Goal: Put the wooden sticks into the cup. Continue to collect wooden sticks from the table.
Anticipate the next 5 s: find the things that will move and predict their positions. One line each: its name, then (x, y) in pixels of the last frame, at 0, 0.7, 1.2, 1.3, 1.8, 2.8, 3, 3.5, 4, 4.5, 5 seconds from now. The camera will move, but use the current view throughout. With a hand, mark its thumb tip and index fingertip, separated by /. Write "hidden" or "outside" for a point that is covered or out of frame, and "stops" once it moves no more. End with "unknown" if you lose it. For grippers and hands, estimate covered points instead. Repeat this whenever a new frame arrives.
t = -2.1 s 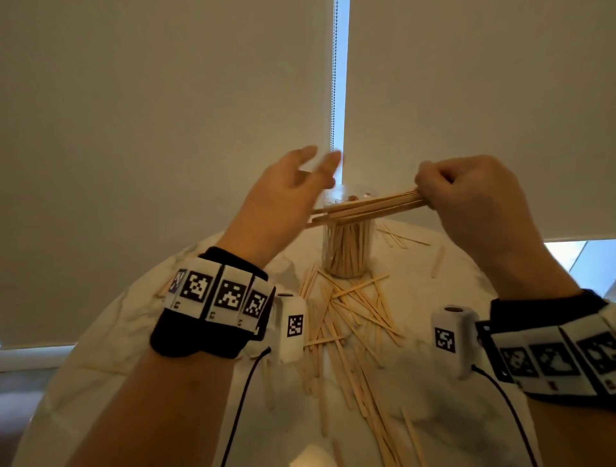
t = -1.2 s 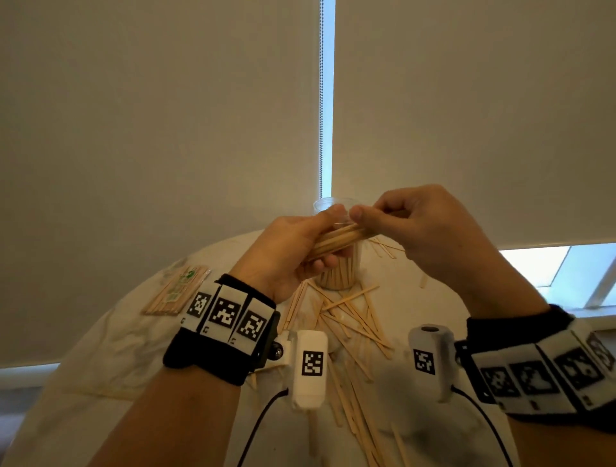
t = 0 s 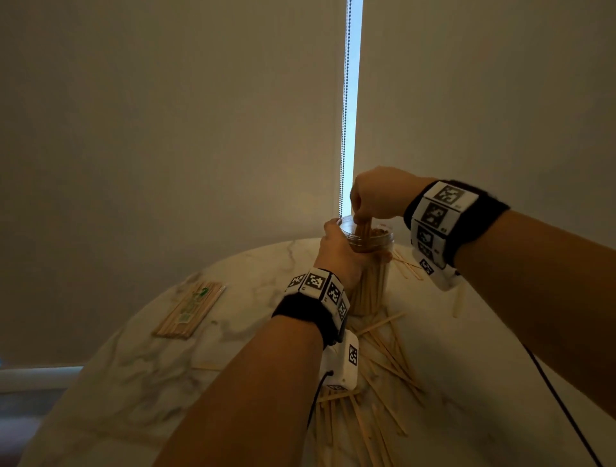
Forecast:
bundle of wooden sticks: hidden hidden hidden hidden hidden hidden hidden (203, 432) (282, 443) (270, 395) (333, 442)
left hand: (389, 255)/(340, 220) (393, 258)/(340, 218) (389, 259)/(341, 219) (389, 259)/(341, 219) (395, 263)/(337, 222) outside/(241, 456) (237, 458)/(235, 456) (177, 443)/(171, 431) outside/(258, 466) (253, 417)/(238, 448) (341, 381)/(357, 441)
right hand: (351, 218)/(361, 212) (354, 217)/(352, 217) (349, 215)/(359, 218) (349, 217)/(352, 212) (362, 218)/(362, 224) outside outside outside outside outside (333, 463)/outside

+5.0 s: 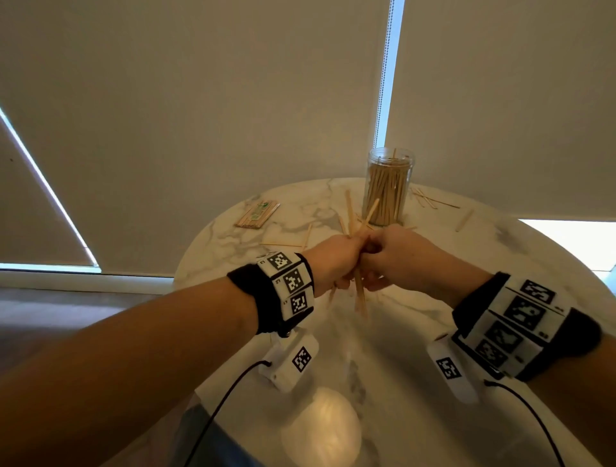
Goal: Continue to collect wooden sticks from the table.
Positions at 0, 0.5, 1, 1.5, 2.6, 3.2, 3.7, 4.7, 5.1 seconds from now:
bundle of wooden sticks: (358, 255) (353, 255) (290, 215) (341, 235) (327, 226) (327, 257) (348, 244) (343, 225) (360, 223)
small bunch of wooden sticks: hidden hidden (371, 256) (367, 265) (396, 287) (395, 272) (392, 243) hidden hidden
left hand: (365, 228)/(372, 259) (367, 239)/(365, 259) (304, 234)/(288, 234) (339, 251)/(326, 249) (330, 237)/(332, 244) (334, 227)/(342, 237) (359, 235)/(364, 244) (348, 201)/(356, 214) (370, 187)/(377, 206)
right hand: (358, 260)/(355, 266) (365, 182)/(363, 174) (419, 225)/(437, 239) (348, 237)/(382, 251) (389, 293)/(406, 292) (406, 290)/(412, 288) (393, 251)/(393, 254) (349, 223)/(355, 231) (378, 211)/(364, 191)

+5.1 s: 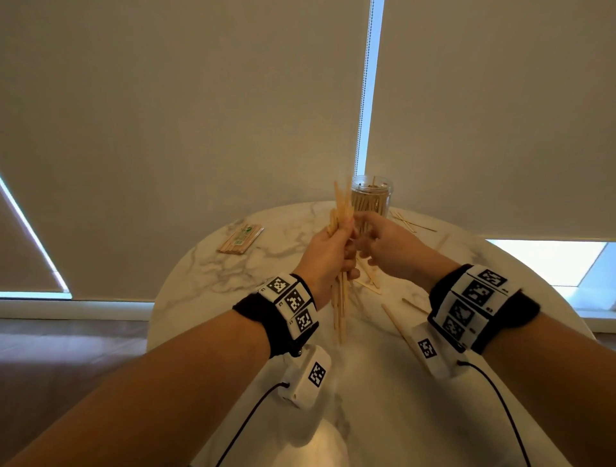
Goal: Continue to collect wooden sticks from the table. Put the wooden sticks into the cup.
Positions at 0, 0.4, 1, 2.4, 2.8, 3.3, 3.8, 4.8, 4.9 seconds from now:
bundle of wooden sticks: (342, 252) (344, 251) (337, 273) (346, 215) (373, 222) (367, 210) (360, 196) (372, 179) (373, 178)
left hand: (350, 218)/(358, 236) (363, 213)/(361, 240) (360, 232)/(359, 246) (322, 161)/(337, 177) (374, 185)/(377, 219) (369, 183)/(369, 206) (355, 168)/(351, 190) (395, 190)/(344, 175) (394, 197)/(355, 182)
right hand: (358, 240)/(345, 220) (351, 237)/(341, 239) (339, 202)/(323, 196) (351, 224)/(358, 233) (385, 234)/(387, 236) (366, 211)/(376, 212) (361, 193)/(373, 201) (373, 162)/(387, 171) (370, 163)/(383, 167)

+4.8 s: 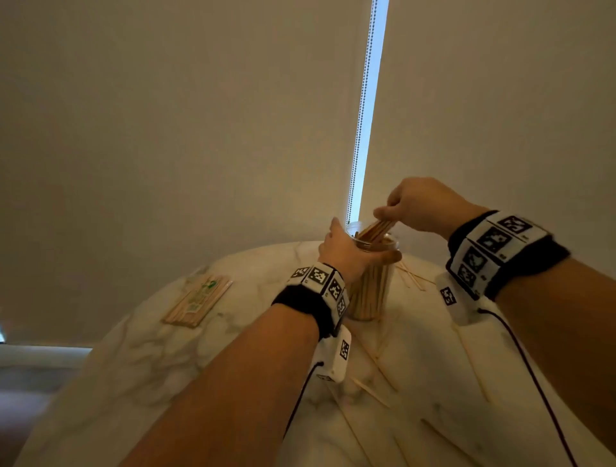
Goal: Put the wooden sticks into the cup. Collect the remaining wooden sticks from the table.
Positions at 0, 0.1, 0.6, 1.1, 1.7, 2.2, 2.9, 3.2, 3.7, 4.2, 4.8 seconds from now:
bundle of wooden sticks: hidden hidden hidden hidden hidden hidden hidden hidden (303, 346) (322, 362) (337, 407)
left hand: (409, 253)/(337, 221) (407, 260)/(352, 230) (392, 264)/(349, 230) (394, 266)/(350, 228) (393, 266)/(350, 229) (397, 268)/(354, 231) (396, 270)/(351, 231) (375, 281)/(330, 231) (335, 320)/(309, 313) (335, 335)/(318, 334) (341, 374)/(322, 382)
right hand: (377, 209)/(396, 222) (373, 209)/(389, 216) (360, 226)/(368, 217) (359, 225)/(358, 231) (381, 230)/(366, 226) (352, 226)/(350, 232) (352, 232)/(355, 237) (405, 195)/(402, 210) (388, 276)/(412, 276) (413, 334)/(433, 339) (372, 376)/(375, 379)

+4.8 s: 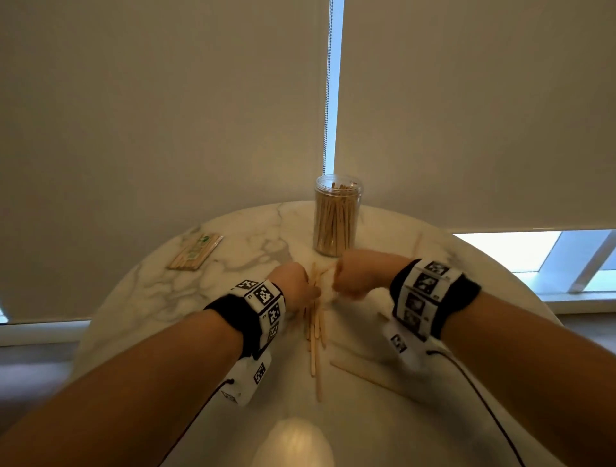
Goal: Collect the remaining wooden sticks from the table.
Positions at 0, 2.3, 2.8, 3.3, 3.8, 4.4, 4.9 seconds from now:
bundle of wooden sticks: (315, 313) (325, 284) (325, 285) (323, 246) (333, 219) (295, 187) (288, 172)
left hand: (317, 289)/(303, 297) (314, 305)/(309, 297) (317, 299)/(308, 298) (322, 261)/(332, 262) (346, 228)/(348, 237) (292, 151)/(307, 177) (286, 146)/(300, 163)
right hand: (341, 288)/(344, 292) (335, 307)/(328, 312) (352, 310)/(341, 304) (341, 223)/(354, 198) (327, 186)/(336, 138) (314, 216)/(318, 193) (310, 227)/(307, 224)

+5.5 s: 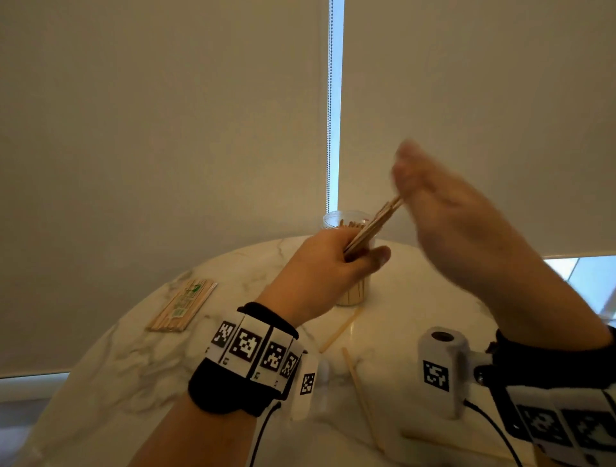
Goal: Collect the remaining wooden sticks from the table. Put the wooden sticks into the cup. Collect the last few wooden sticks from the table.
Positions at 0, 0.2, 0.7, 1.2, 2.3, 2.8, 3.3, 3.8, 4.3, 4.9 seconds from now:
bundle of wooden sticks: (368, 232) (361, 239) (356, 255) (354, 251) (342, 244) (382, 196) (345, 234) hidden hidden hidden
single wooden stick: (341, 330) (341, 330) (341, 330) (341, 330) (341, 330) (341, 330) (341, 330) (341, 330) (347, 339) (336, 414)
single wooden stick: (362, 397) (362, 397) (362, 397) (362, 397) (362, 397) (362, 397) (362, 397) (362, 397) (362, 397) (379, 367)
left hand: (387, 253)/(361, 270) (377, 259)/(365, 275) (375, 276)/(369, 238) (378, 262)/(353, 187) (342, 219)/(342, 257) (355, 249)/(318, 231) (371, 248)/(330, 226) (370, 252)/(328, 227) (346, 334)/(328, 319) (322, 391)/(306, 376)
right hand: (398, 162)/(397, 137) (355, 213)/(356, 190) (364, 225)/(366, 247) (362, 225)/(375, 256) (364, 221)/(357, 234) (406, 175)/(403, 186) (333, 214)/(338, 218) (332, 219)/(350, 225) (355, 354)/(382, 357) (395, 395)/(414, 408)

